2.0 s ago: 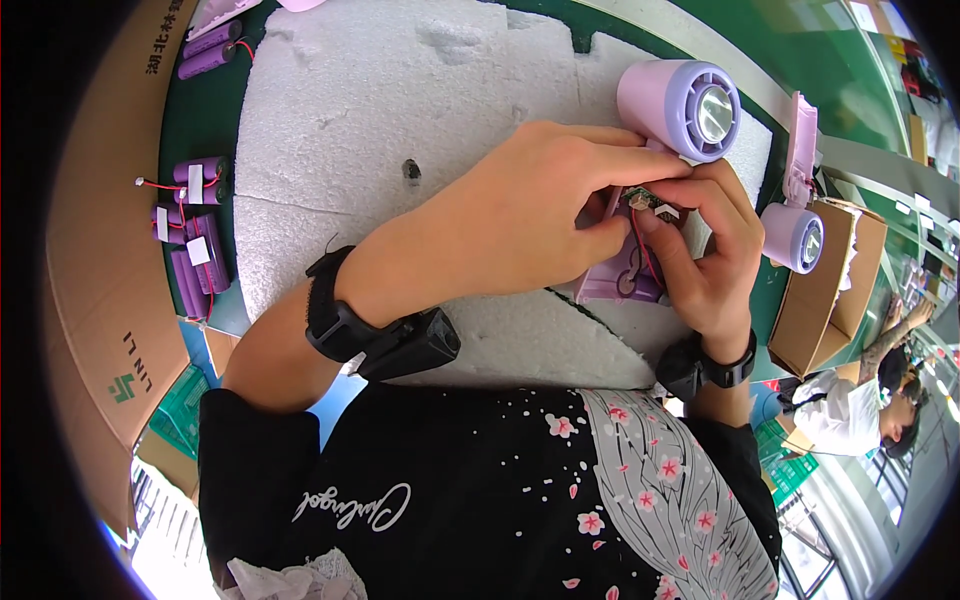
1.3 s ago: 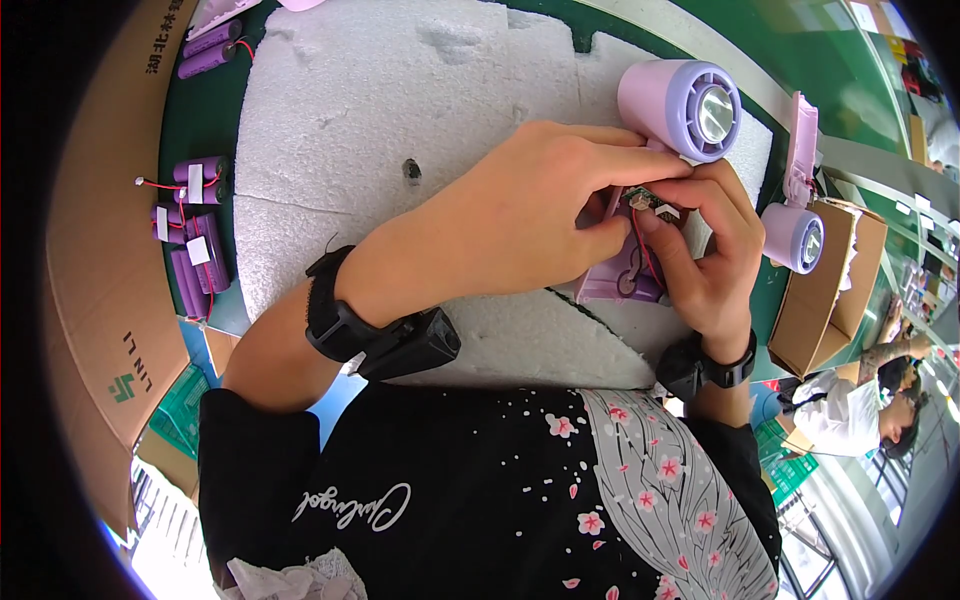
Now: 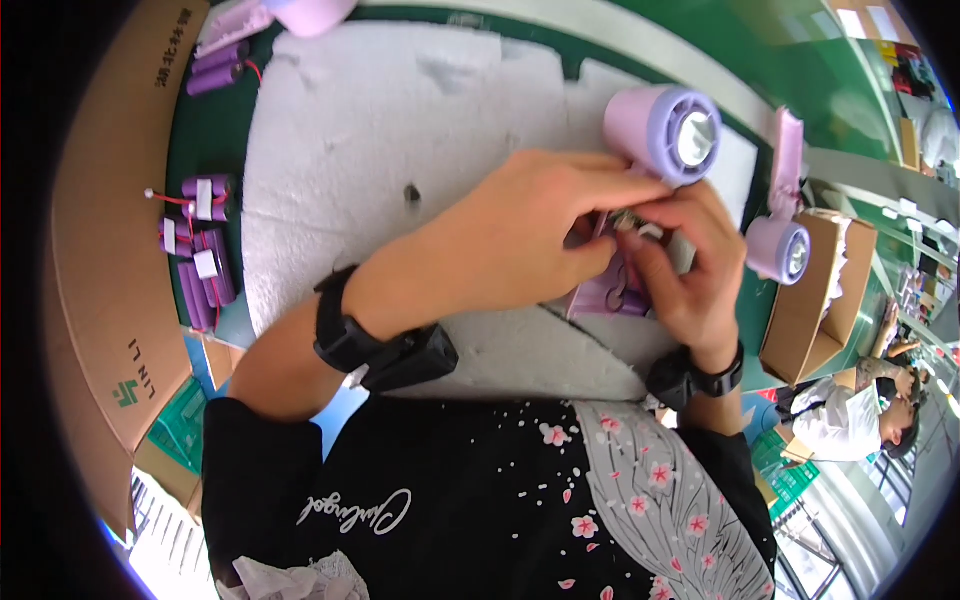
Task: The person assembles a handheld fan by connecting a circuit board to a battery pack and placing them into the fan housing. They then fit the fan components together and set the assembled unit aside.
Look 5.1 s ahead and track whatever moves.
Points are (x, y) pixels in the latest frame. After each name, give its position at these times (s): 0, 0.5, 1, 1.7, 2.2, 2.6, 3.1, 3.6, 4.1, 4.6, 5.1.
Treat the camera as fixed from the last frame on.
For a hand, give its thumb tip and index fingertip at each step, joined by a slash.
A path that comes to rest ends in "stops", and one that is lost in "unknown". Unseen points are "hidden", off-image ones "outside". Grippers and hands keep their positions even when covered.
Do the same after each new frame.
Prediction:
lilac handheld fan housing: (650, 168) (629, 182) (636, 196) (632, 191) (613, 185) (625, 187) (611, 181) (593, 161) (594, 161) (596, 152) (603, 138)
purple battery pack: (631, 300) (631, 300) (631, 300) (631, 300) (631, 300) (631, 300) (631, 300) (631, 300) (632, 253) (631, 274) (641, 204)
small green circuit board: (634, 223) (596, 223) (610, 216) (613, 202) (606, 208) (626, 219) (620, 190) (610, 166) (609, 171) (614, 163) (620, 156)
lilac handheld fan housing: hidden outside outside outside outside (746, 13) (729, 301) (687, 418) (640, 596) stops
left hand: (600, 242)/(666, 185) (578, 244)/(628, 190) (584, 225)/(632, 179) (584, 212)/(628, 176) (594, 212)/(633, 180) (612, 224)/(655, 191) (612, 191)/(657, 161) (607, 170)/(652, 139) (608, 170)/(654, 141) (610, 171)/(649, 138) (615, 170)/(642, 127)
right hand: (632, 240)/(638, 214) (597, 237)/(603, 216) (624, 238)/(627, 201) (648, 237)/(660, 194) (731, 10)/outside (745, 62)/(746, 13) (725, 273)/(746, 216) (713, 255)/(734, 200) (632, 246)/(643, 193) (632, 231)/(648, 183) (638, 184)/(665, 146)

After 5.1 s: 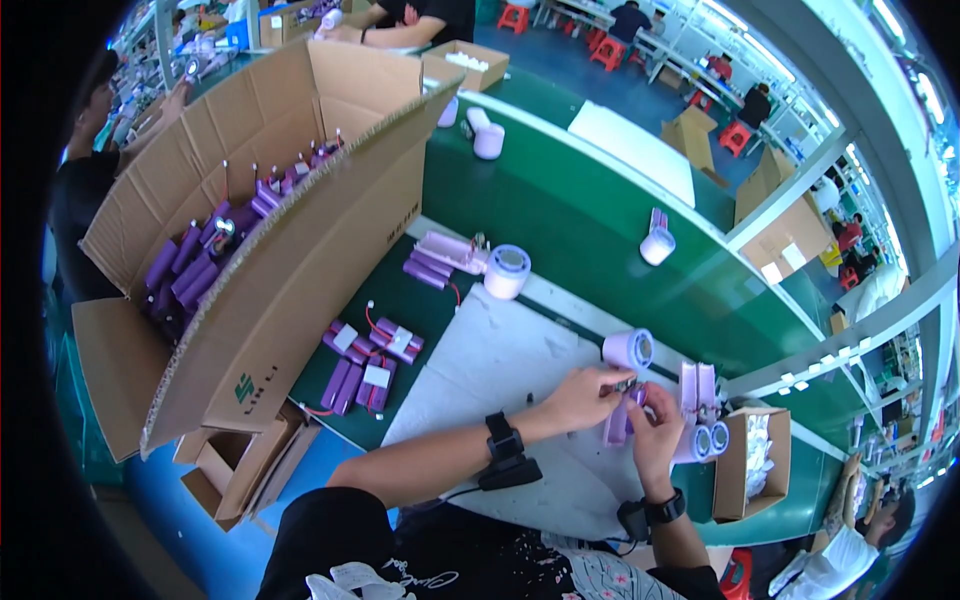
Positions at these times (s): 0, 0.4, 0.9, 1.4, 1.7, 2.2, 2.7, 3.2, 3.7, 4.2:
lilac handheld fan housing: (624, 367) (625, 370) (622, 316) (563, 263) (470, 238) (444, 242) stops
purple battery pack: (636, 405) (623, 417) (648, 347) (595, 288) (560, 279) (497, 263) stops
small green circuit board: (624, 385) (620, 387) hidden hidden hidden hidden (455, 245) stops
lilac handheld fan housing: (489, 264) (489, 264) (489, 264) (484, 256) (521, 252) (521, 257) (562, 286) (638, 357) (607, 373) (613, 371)
left hand: (617, 398)/(634, 373) (617, 391)/(632, 368) (546, 281)/(545, 237) (532, 277)/(520, 232) (581, 285)/(585, 238) (587, 294)/(588, 251) (606, 336)/(614, 260) (616, 376)/(624, 335) (595, 390)/(585, 381) (601, 389)/(589, 381)
right hand: (630, 406)/(646, 384) (607, 413)/(633, 377) (618, 355)/(636, 317) (577, 299)/(586, 262) (530, 266)/(534, 235) (516, 256)/(508, 235) (615, 263)/(575, 257) (671, 325)/(645, 319) (679, 348)/(683, 343) (669, 440)/(689, 406)

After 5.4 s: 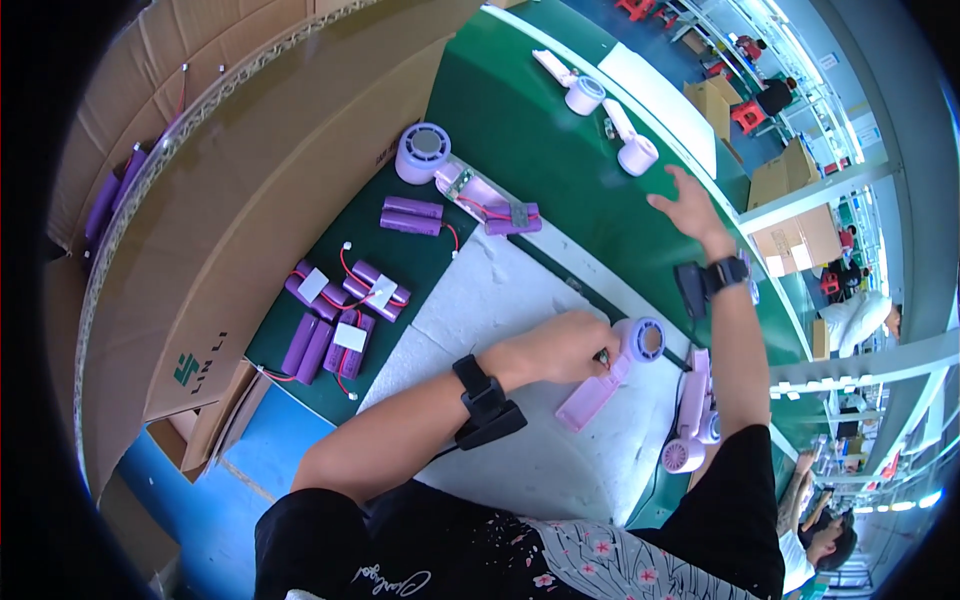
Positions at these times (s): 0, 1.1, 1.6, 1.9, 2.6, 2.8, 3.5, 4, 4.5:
lilac handheld fan housing: (627, 355) (641, 364) (638, 363) (632, 364) (609, 344) (609, 344) (613, 349) (626, 358) (615, 382)
lilac handheld fan housing: (631, 145) (593, 100) (614, 120) (673, 152) (654, 450) (658, 446) (663, 422) (675, 431) (675, 431)
left hand: (601, 373)/(606, 362) (610, 383)/(608, 376) (608, 383)/(607, 375) (604, 380)/(605, 372) (579, 359)/(577, 348) (580, 357)/(577, 346) (584, 370)/(581, 355) (600, 380)/(602, 369) (584, 406)/(598, 391)
right hand: (649, 202)/(662, 177) (589, 115)/(608, 93) (614, 134)/(632, 126) (683, 171)/(682, 149) (646, 487)/(656, 448) (645, 477)/(660, 444) (648, 431)/(688, 413) (603, 414)/(622, 387) (603, 433)/(613, 414)

